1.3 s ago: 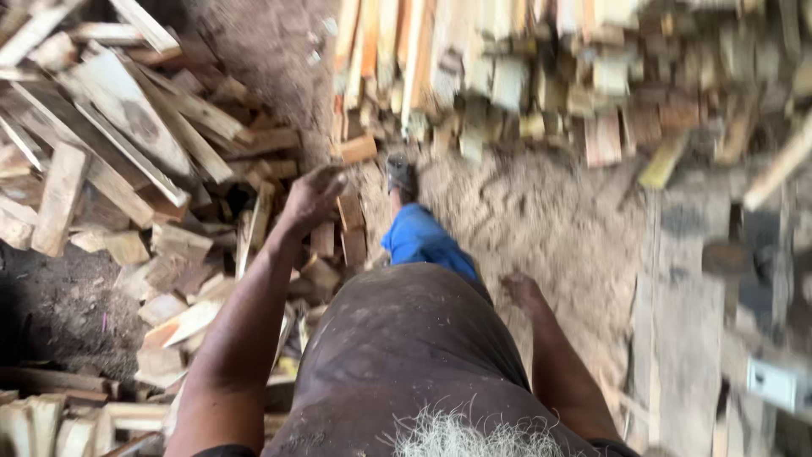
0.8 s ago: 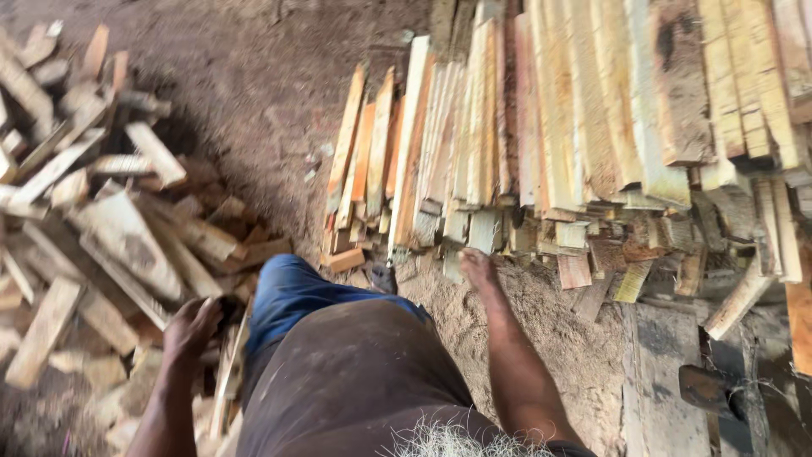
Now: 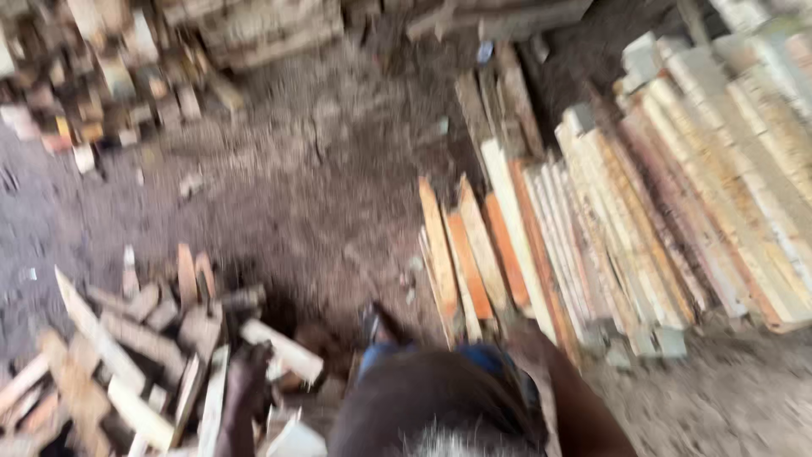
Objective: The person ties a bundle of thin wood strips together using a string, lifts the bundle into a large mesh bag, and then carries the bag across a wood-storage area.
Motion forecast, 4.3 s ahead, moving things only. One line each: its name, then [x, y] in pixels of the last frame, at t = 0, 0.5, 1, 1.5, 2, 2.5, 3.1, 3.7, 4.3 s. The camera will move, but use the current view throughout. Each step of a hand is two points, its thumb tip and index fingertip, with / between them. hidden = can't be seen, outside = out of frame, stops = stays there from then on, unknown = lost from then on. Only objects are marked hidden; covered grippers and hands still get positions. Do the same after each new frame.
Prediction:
left hand: [270, 327]/[268, 337] [252, 159]/[256, 154] [307, 68]/[306, 75] outside outside outside outside outside outside
right hand: [506, 316]/[511, 314] [457, 244]/[462, 251] [488, 102]/[491, 114] [581, 30]/[587, 44] outside outside outside outside outside

